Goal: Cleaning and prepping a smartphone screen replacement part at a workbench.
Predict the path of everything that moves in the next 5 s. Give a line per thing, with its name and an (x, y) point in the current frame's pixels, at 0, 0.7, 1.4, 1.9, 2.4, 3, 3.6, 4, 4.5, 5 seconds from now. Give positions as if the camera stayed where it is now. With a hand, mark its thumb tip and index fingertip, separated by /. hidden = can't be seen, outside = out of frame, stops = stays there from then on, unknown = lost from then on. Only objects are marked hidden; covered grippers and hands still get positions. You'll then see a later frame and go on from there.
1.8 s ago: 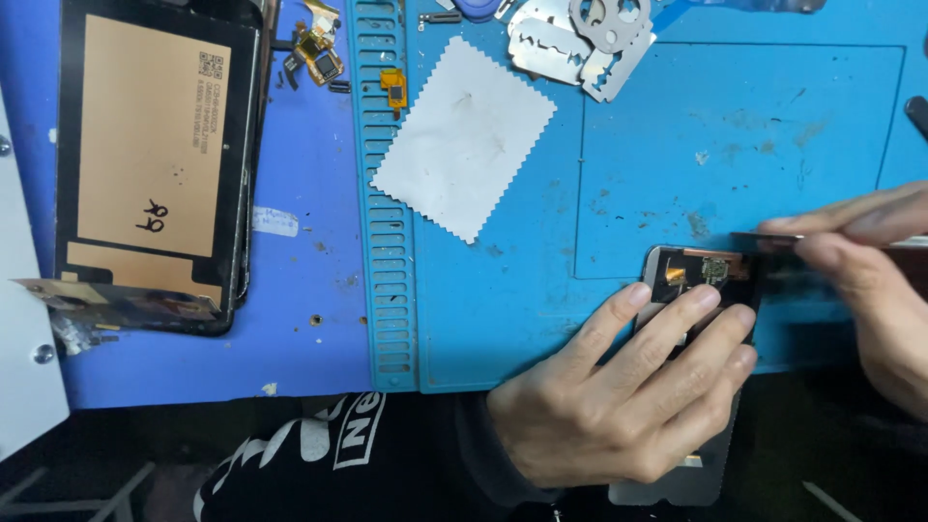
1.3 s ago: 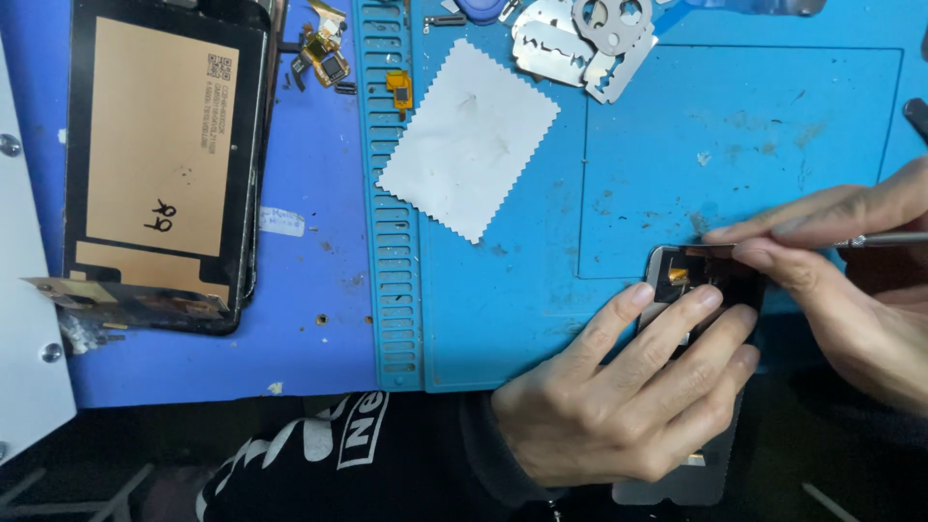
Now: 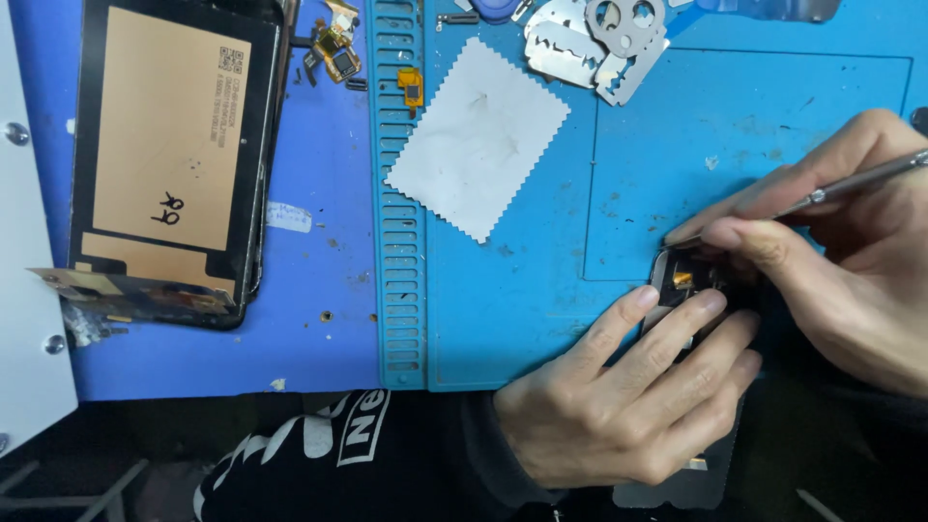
smartphone screen panel with grey back: (690, 377) (691, 373) (693, 377) (687, 374) (743, 403) (817, 320) (818, 349) (840, 390) (777, 381) (772, 429)
thin metal pry tool: (841, 187) (859, 207) (876, 212) hidden hidden outside outside outside outside outside
left hand: (729, 398)/(736, 354) (731, 395)/(736, 353) (731, 400)/(736, 354) (729, 397)/(740, 356) (738, 425)/(815, 419) (798, 484)/(919, 469) outside outside (898, 425)/outside outside
right hand: (737, 208)/(788, 183) (744, 217)/(736, 235) (744, 217)/(782, 214) unknown

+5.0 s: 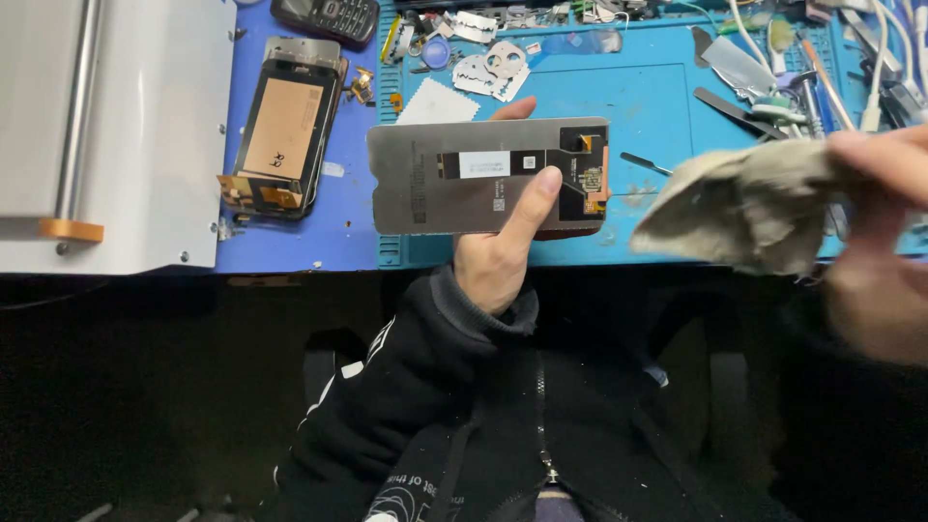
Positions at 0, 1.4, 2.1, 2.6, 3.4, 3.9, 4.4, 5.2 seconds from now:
smartphone screen panel with grey back: (489, 177) (505, 163) (506, 177) (517, 185) (527, 192) (524, 185) (499, 173) (486, 177)
dirty beige rag: hidden (604, 255) (618, 234) (624, 236) (627, 239) (621, 240) (602, 252) (599, 264)
left hand: (551, 176)/(528, 111) (574, 187)/(580, 162) (583, 188)/(590, 160) (588, 202)/(597, 178) (597, 213)/(600, 185) (589, 210)/(592, 182) (581, 196)/(586, 171) (566, 184)/(560, 161)

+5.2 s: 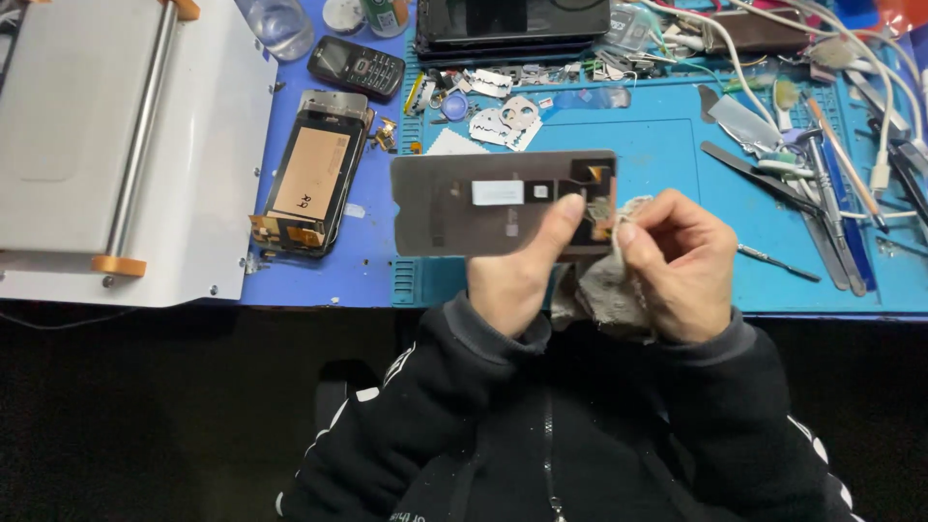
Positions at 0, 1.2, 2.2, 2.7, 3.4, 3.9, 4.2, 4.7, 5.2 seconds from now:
smartphone screen panel with grey back: (503, 203) (535, 168) (564, 192) (572, 195) (517, 171) (571, 196) (552, 189) (554, 193) (496, 159)
dirty beige rag: (609, 287) (598, 287) (615, 292) (626, 281) (591, 276) (630, 274) (614, 276) (615, 280) (578, 278)
left hand: (576, 210)/(571, 190) (557, 187)/(540, 155) (576, 203)/(557, 165) (589, 217)/(574, 166) (541, 187)/(527, 159) (589, 218)/(575, 165) (579, 207)/(563, 161) (583, 212)/(569, 167) (531, 177)/(520, 154)
right hand: (619, 230)/(630, 240) (598, 253)/(612, 259) (617, 206)/(627, 218) (632, 181)/(640, 192) (608, 263)/(615, 268) (632, 196)/(640, 205) (615, 219)/(623, 225) (618, 224)/(627, 228) (585, 299)/(594, 302)

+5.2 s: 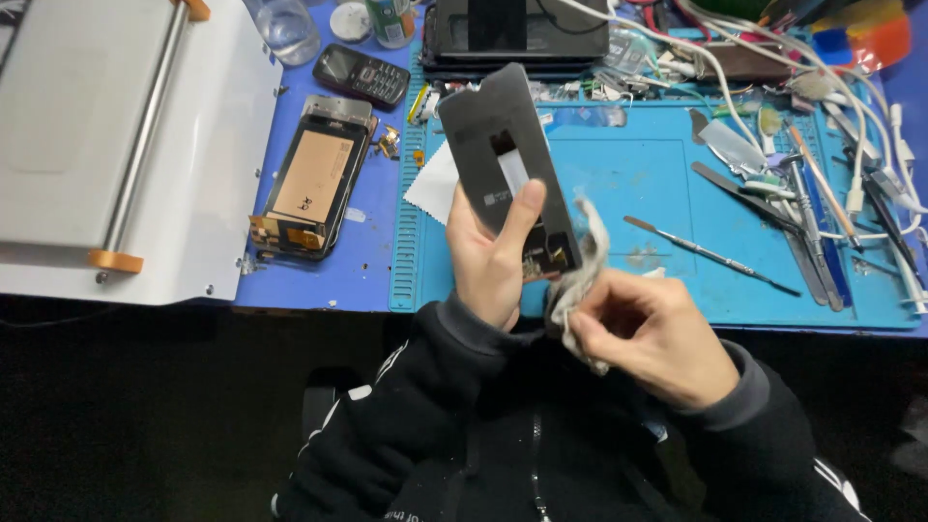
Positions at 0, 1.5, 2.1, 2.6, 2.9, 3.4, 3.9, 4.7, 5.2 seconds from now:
smartphone screen panel with grey back: (509, 171) (585, 233) (573, 283) (559, 290) (560, 288) (561, 294) (558, 287) (561, 294) (563, 298)
dirty beige rag: (580, 290) (648, 269) (628, 249) (621, 276) (625, 278) (625, 289) (618, 260) (632, 273) (628, 272)
left hand: (543, 191)/(531, 167) (585, 232)/(576, 203) (580, 221)/(575, 206) (569, 213)/(560, 216) (571, 217)/(561, 217) (576, 221)/(565, 224) (570, 215)/(554, 224) (578, 223)/(560, 230) (590, 230)/(569, 233)
right hand: (587, 311)/(594, 314) (665, 207)/(658, 214) (627, 247)/(624, 250) (621, 265)/(613, 264) (624, 264)/(615, 258) (624, 269)/(617, 267) (615, 244)/(619, 251) (655, 218)/(656, 233) (632, 219)/(638, 225)

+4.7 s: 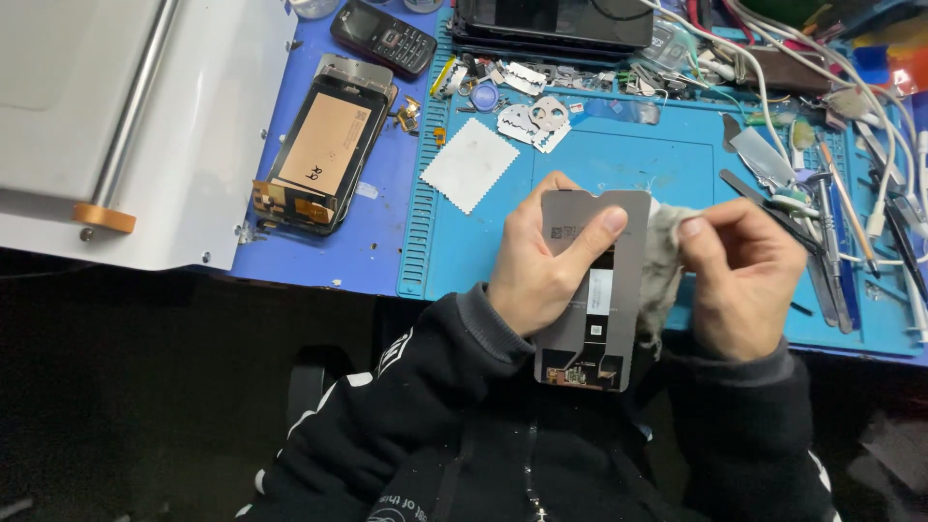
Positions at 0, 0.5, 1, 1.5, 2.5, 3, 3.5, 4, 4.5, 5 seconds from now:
smartphone screen panel with grey back: (592, 290) (594, 295) (592, 293) (586, 295) (595, 300) (599, 325) (604, 321) (590, 307) (606, 317) (636, 167)
dirty beige rag: (660, 273) (657, 271) (668, 260) (645, 274) (664, 270) (656, 254) (660, 243) (665, 288) (670, 257) (675, 282)
left hand: (619, 217)/(596, 222) (631, 226)/(605, 226) (628, 227)/(605, 224) (626, 226)/(600, 225) (638, 244)/(612, 236) (656, 295)/(647, 272) (657, 289)/(649, 262) (645, 258)/(628, 249) (657, 267)/(643, 232) (634, 236)/(626, 198)
right hand: (692, 218)/(690, 233) (668, 217)/(672, 223) (695, 211)/(695, 221) (656, 229)/(659, 235) (679, 227)/(679, 233) (691, 278)/(679, 260) (694, 267)/(686, 250) (712, 299)/(704, 281) (690, 252)/(693, 232) (695, 266)/(726, 277)

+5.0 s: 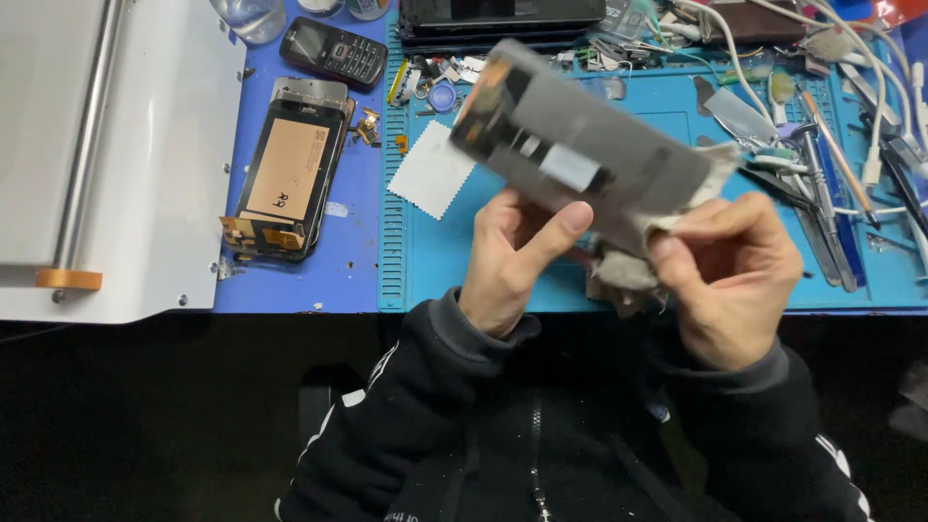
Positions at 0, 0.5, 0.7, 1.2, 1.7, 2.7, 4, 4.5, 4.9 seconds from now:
smartphone screen panel with grey back: (580, 152) (512, 200) (519, 198) (517, 192) (512, 204) (504, 200) (515, 208) (518, 204) (508, 203)
dirty beige rag: (641, 261) (648, 235) (637, 251) (629, 261) (621, 265) (610, 270) (621, 262) (623, 257) (611, 271)
left hand: (584, 224)/(576, 184) (572, 204)/(584, 191) (584, 212)/(589, 193) (584, 212)/(588, 197) (587, 223)/(597, 213) stops
right hand: (658, 242)/(692, 248) (694, 192)/(700, 184) (659, 196)/(666, 196) (641, 211)/(631, 210) (642, 209)/(642, 214) (628, 213)/(624, 215) (638, 206)/(634, 206) (643, 200)/(637, 205) (634, 207)/(629, 213)

